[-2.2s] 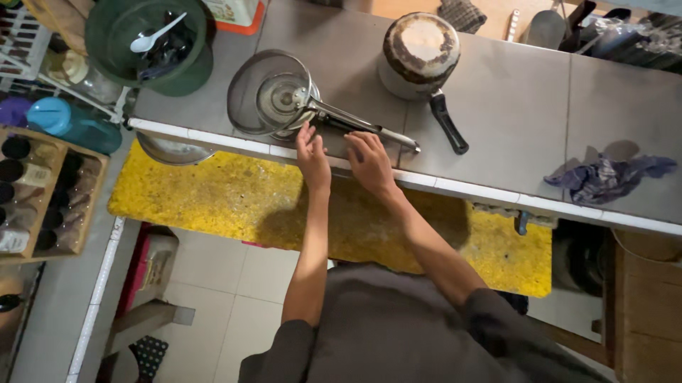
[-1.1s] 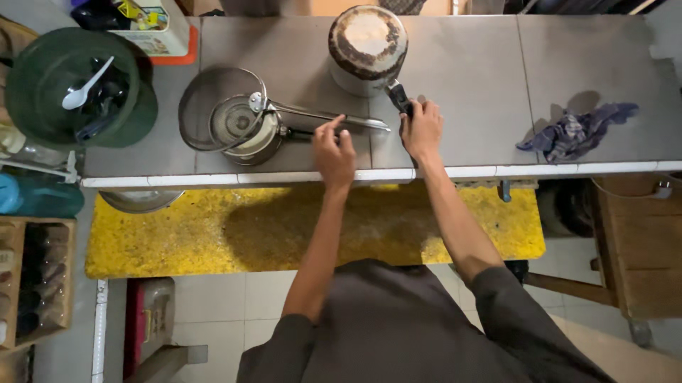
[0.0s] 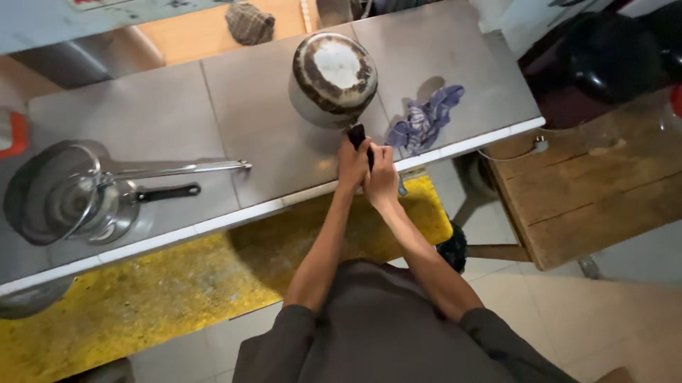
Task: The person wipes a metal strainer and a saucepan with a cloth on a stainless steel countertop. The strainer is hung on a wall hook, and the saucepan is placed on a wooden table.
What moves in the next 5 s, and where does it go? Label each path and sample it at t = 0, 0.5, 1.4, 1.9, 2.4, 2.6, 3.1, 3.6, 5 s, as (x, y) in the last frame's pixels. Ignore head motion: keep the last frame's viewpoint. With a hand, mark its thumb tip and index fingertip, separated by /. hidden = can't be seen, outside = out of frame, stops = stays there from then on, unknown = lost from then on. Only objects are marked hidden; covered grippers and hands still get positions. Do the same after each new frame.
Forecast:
scorched saucepan with black handle: (335, 81) (373, 70) (357, 79) (374, 70) (378, 76) (386, 79) (388, 71) (388, 72) (406, 67)
purple checked cloth: (424, 121) (426, 116) (425, 115) (427, 122) (423, 96) (427, 63) (411, 66) (398, 47) (372, 72)
left hand: (367, 138)/(356, 132) (372, 134)/(365, 122) (369, 142)/(351, 138) (375, 130)/(359, 124) (369, 140)/(350, 110) (368, 137)/(355, 109) (373, 129)/(358, 106) (374, 132)/(360, 107) (376, 126)/(354, 123)
right hand: (365, 160)/(371, 140) (407, 142)/(433, 107) (420, 138)/(435, 114) (428, 154)/(434, 129) (428, 104)/(452, 75) (425, 65)/(452, 41) (394, 94)/(402, 68) (395, 54)/(403, 30) (355, 92)/(348, 79)

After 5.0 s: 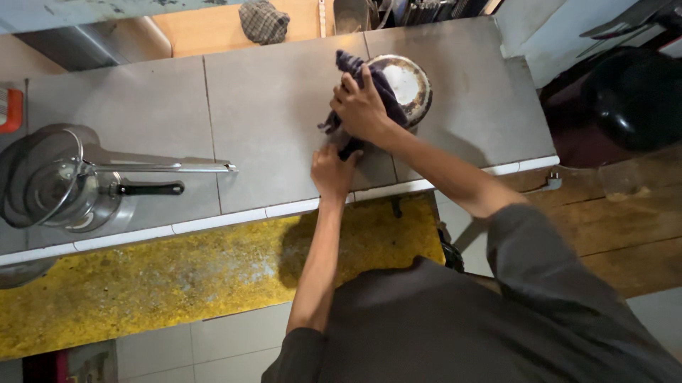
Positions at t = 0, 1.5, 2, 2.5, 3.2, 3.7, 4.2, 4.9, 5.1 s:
purple checked cloth: (368, 91) (391, 143) (419, 131) (399, 131) (409, 128) (436, 104) (411, 129) (451, 95) (441, 122)
right hand: (343, 113)/(338, 99) (394, 162)/(391, 147) (400, 138)/(432, 124) (379, 134)/(414, 126) (387, 132)/(420, 127) (437, 100)/(438, 95) (404, 129)/(422, 123) (448, 95)/(442, 92) (435, 122)/(435, 117)

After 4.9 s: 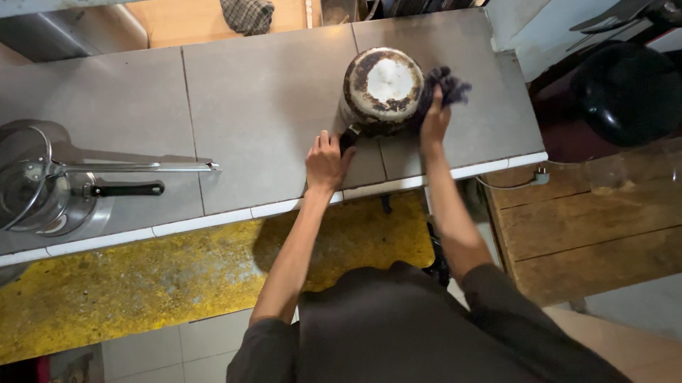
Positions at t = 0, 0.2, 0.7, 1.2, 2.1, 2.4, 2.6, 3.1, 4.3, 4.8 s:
scorched saucepan with black handle: (383, 90) (386, 92) (396, 105) (401, 111) (408, 119) (409, 116) (405, 117) (410, 120) stops
purple checked cloth: (442, 90) (431, 117) (446, 91) (421, 58) (371, 83) (368, 88) (379, 78) (385, 88) (383, 87) (411, 69)
left hand: (355, 149)/(336, 140) (355, 149)/(334, 140) (357, 159)/(342, 144) (353, 158)/(347, 141) (355, 159)/(330, 149) stops
right hand: (439, 90)/(433, 87) (426, 118)/(426, 112) (444, 80)/(443, 87) (408, 56)/(422, 52) (356, 117)/(356, 108) (337, 125)/(352, 118) (351, 104)/(357, 94) (359, 133)/(359, 123) (356, 119)/(357, 109) (424, 61)/(410, 62)

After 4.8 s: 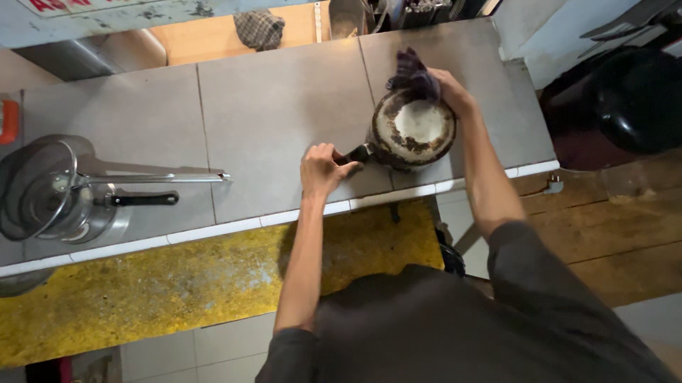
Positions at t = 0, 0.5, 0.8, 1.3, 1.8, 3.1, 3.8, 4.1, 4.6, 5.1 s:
scorched saucepan with black handle: (412, 130) (410, 125) (407, 118) (398, 104) (393, 101) (381, 108) (380, 104) (382, 101) (388, 101) (381, 98)
purple checked cloth: (413, 78) (455, 99) (448, 125) (405, 142) (353, 145) (321, 163) (335, 129) (324, 137) (296, 167) (336, 121)
left hand: (357, 165)/(336, 161) (357, 162)/(336, 157) (357, 161)/(335, 157) (359, 162)/(341, 157) (343, 170)/(339, 159) (311, 189)/(305, 185) (313, 190)/(304, 181) (310, 185)/(305, 176) (308, 184)/(306, 173) (313, 182)/(305, 183)
right hand: (426, 70)/(412, 72) (466, 111)/(463, 101) (446, 137)/(462, 127) (387, 152)/(410, 149) (353, 159)/(361, 141) (318, 190)/(321, 169) (347, 141)/(353, 120) (321, 162)/(325, 139) (306, 186)/(304, 164) (349, 135)/(353, 113)

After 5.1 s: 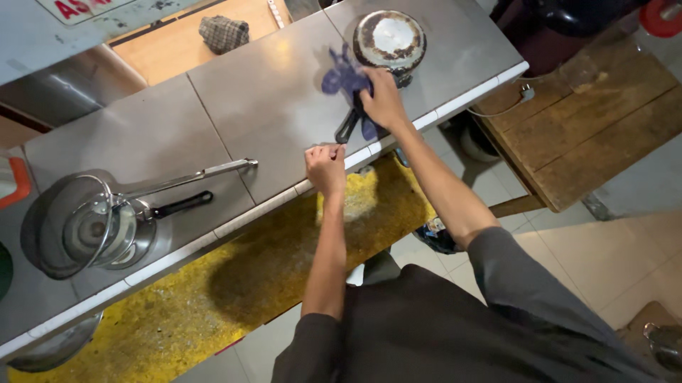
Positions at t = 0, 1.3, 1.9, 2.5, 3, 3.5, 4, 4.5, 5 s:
scorched saucepan with black handle: (389, 47) (390, 45) (389, 44) (391, 45) (390, 46) (394, 44) (403, 45) (408, 44) (418, 25)
purple checked cloth: (350, 84) (340, 89) (334, 118) (351, 79) (341, 109) (361, 135) (435, 104) (463, 78) (474, 59)
left hand: (344, 147)/(337, 150) (341, 145)/(336, 147) (338, 144)/(335, 141) (341, 146)/(338, 142) (339, 145)/(336, 141) (340, 144)/(333, 147) (369, 128)/(354, 108) (367, 121)/(357, 109) (381, 102)/(380, 109)
right hand: (366, 93)/(363, 71) (359, 105)/(352, 79) (346, 142)/(336, 118) (369, 93)/(362, 70) (352, 137)/(340, 114) (381, 140)/(374, 121) (457, 106)/(455, 98) (474, 87)/(476, 72) (491, 72)/(488, 52)

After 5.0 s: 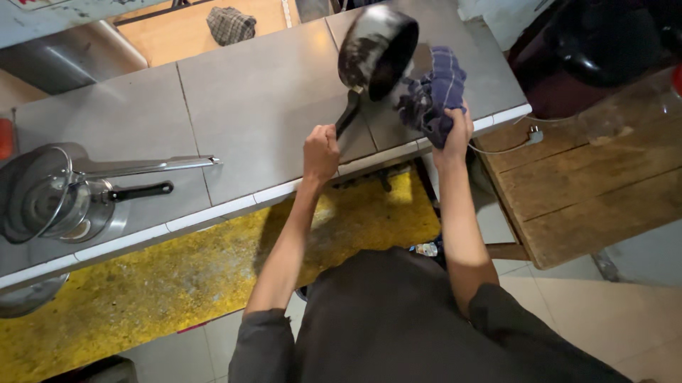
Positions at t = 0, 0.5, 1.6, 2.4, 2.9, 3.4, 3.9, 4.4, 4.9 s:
scorched saucepan with black handle: (376, 53) (356, 53) (371, 50) (348, 67) (344, 68) stops
purple checked cloth: (435, 96) (433, 98) (478, 101) (434, 64) (428, 59) (430, 63) (433, 62) (419, 55) (436, 66)
left hand: (330, 125)/(333, 131) (336, 126)/(356, 132) (380, 92)/(374, 82) (379, 99)/(376, 95) stops
right hand: (449, 111)/(451, 90) (448, 112)/(449, 93) (510, 101)/(502, 81) (391, 62)/(397, 46) (386, 59)/(388, 49) (416, 62)/(425, 42) (414, 53)/(425, 45) (386, 70)/(397, 47) (422, 50)/(433, 44)

